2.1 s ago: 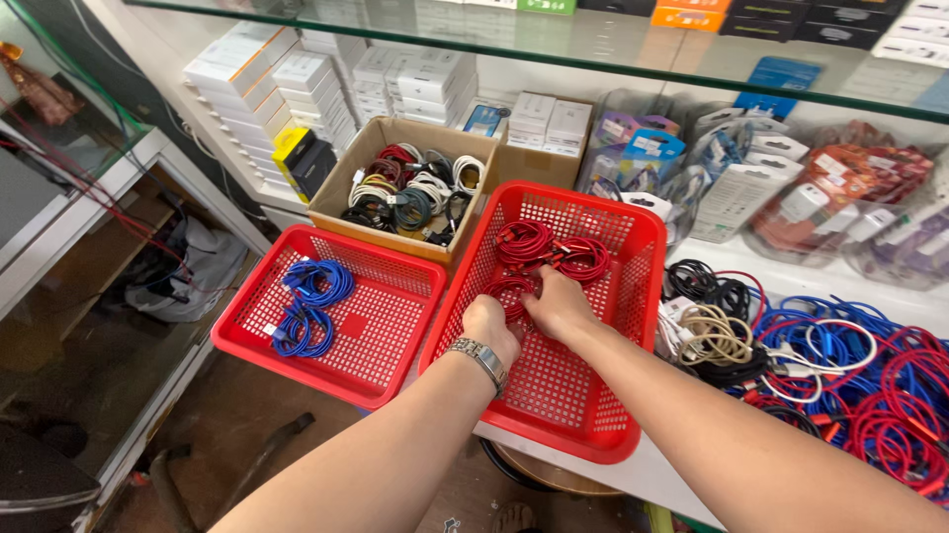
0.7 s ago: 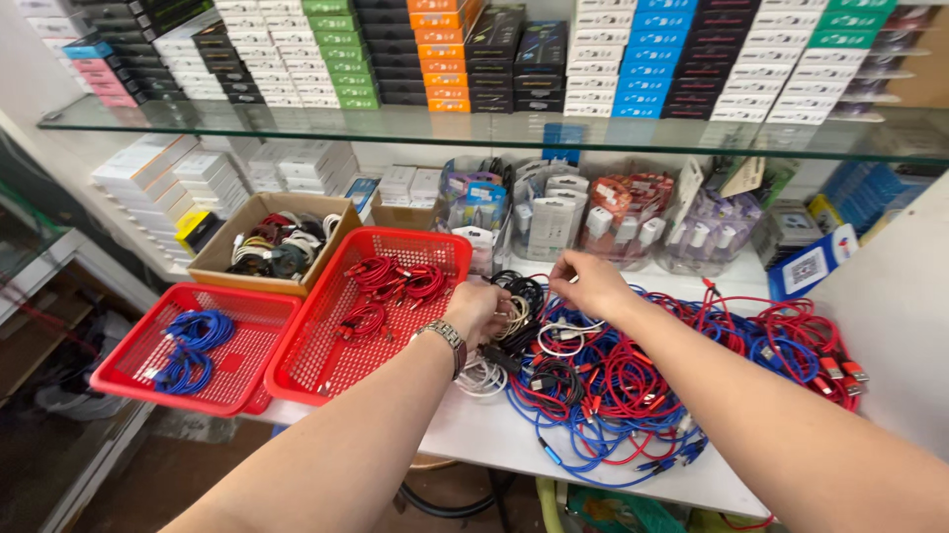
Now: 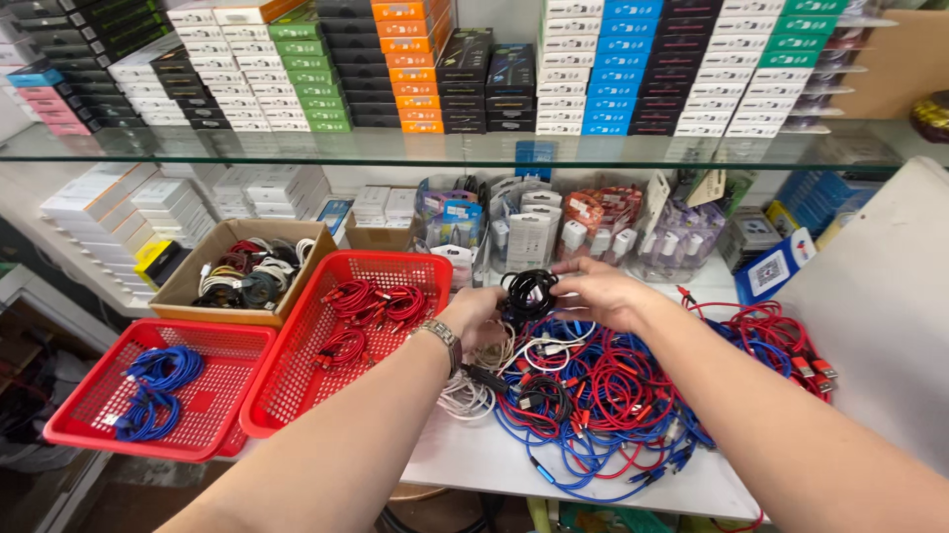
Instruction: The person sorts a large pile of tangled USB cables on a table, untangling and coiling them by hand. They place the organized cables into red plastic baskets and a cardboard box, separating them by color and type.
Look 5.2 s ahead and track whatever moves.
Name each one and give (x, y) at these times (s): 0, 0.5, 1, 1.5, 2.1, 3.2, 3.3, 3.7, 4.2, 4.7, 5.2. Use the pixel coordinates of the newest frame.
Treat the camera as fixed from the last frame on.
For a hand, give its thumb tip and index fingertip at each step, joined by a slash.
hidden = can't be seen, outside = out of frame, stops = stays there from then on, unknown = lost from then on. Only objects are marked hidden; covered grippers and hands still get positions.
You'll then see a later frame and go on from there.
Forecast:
black USB cable: (528, 293) (594, 252) (581, 250) (584, 291) (571, 324) (531, 343) (530, 338) (541, 327) (555, 333) (532, 360) (504, 353)
left hand: (504, 297)/(504, 304) (589, 259)/(590, 256) (587, 255)/(597, 244) (578, 299)/(589, 285) (547, 343)/(545, 323) (516, 343)/(525, 355) (519, 341)/(532, 351) (527, 335)/(542, 337) (578, 349)/(568, 313) (554, 383)/(541, 343) (492, 334)/(484, 305)
right hand: (556, 290)/(553, 274) (638, 251)/(613, 251) (697, 252)/(689, 259) (648, 291)/(644, 303) (601, 351)/(592, 328) (566, 364)/(561, 334) (576, 354)/(570, 334) (628, 279)/(616, 267) (593, 339)/(587, 324) (617, 280)/(608, 282) (619, 498)/(599, 484)

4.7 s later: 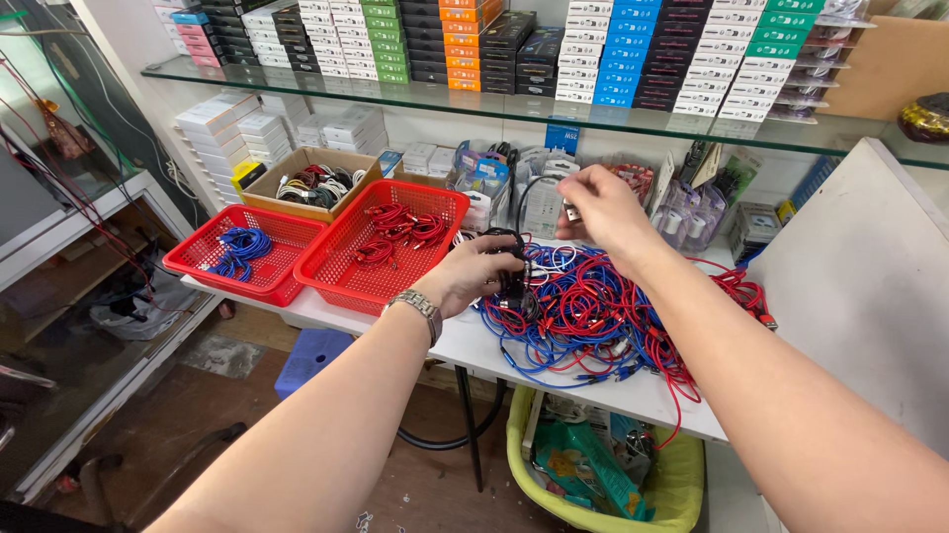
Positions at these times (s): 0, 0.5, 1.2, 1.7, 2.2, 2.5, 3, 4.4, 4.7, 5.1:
black USB cable: (512, 266) (490, 258) (459, 272) (444, 265) (447, 310) (447, 305) (394, 296) (403, 308) (402, 310) (425, 310)
left hand: (516, 265)/(516, 245) (475, 219)/(476, 206) (454, 208)/(464, 194) (348, 188)/(342, 176) (380, 214)/(385, 202) (311, 255)/(314, 267) (252, 260)/(229, 238) (340, 308)/(328, 310) (324, 299)/(315, 297) (395, 262)/(391, 244)
right hand: (566, 185)/(563, 190) (548, 349)/(540, 347) (469, 294)/(460, 294) (534, 271)/(519, 263) (472, 223)/(466, 238) (476, 220)/(469, 234) (446, 217)/(435, 226) (419, 212)/(403, 209) (398, 214)/(381, 198) (387, 211)/(366, 212)

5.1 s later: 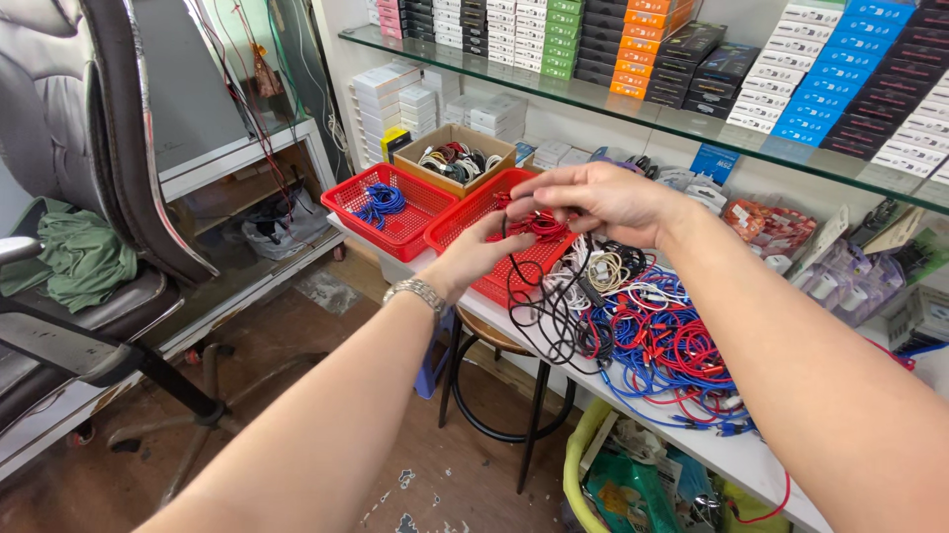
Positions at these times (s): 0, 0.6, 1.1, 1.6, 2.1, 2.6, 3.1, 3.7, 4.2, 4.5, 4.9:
black USB cable: (546, 299) (509, 290) (507, 293) (509, 329) (502, 336) (542, 277) (512, 277) (515, 242) (507, 246) (502, 268) (510, 274)
left hand: (528, 246)/(524, 229) (489, 239)/(489, 262) (446, 184)/(455, 205) (345, 211)/(373, 205) (431, 228)/(454, 240) (469, 178)/(478, 199) (524, 243)/(538, 258) (508, 235)/(507, 255) (493, 241)/(501, 263) (522, 226)/(519, 250) (544, 235)/(539, 257)
right hand: (544, 195)/(520, 193) (595, 244)/(598, 214) (566, 247)/(557, 257) (754, 231)/(739, 226) (580, 193)/(561, 199) (535, 193)/(524, 212) (554, 189)/(545, 208) (530, 225)/(520, 239) (621, 208)/(611, 179) (577, 219)/(564, 223) (568, 248)/(556, 238)

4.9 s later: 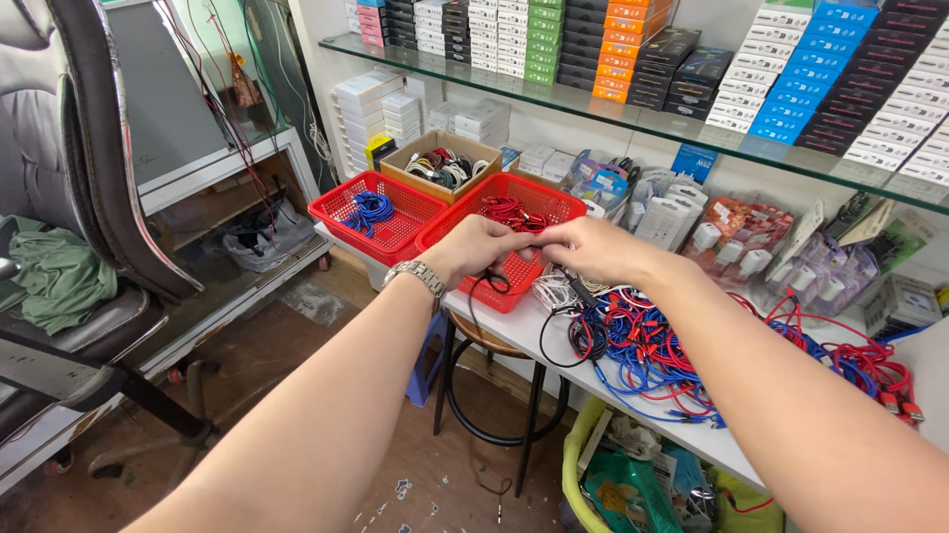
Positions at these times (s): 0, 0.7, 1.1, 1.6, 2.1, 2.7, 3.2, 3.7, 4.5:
black USB cable: (497, 277) (530, 208) (534, 233) (536, 224) (521, 220) (523, 199) (505, 203) (491, 237) (496, 179)
left hand: (529, 238)/(525, 259) (520, 195)/(526, 222) (513, 224)/(512, 247) (508, 219)/(511, 241) (511, 211)/(519, 234) (500, 194)/(516, 219) (417, 150)/(431, 140) (467, 186)/(487, 188) (444, 170)/(445, 169)
right hand: (553, 249)/(541, 240) (555, 210)/(540, 223) (580, 219)/(572, 205) (575, 222)/(570, 204) (548, 229)/(536, 220) (565, 195)/(553, 201) (580, 206)/(569, 210) (523, 252)/(511, 256) (614, 202)/(607, 205)

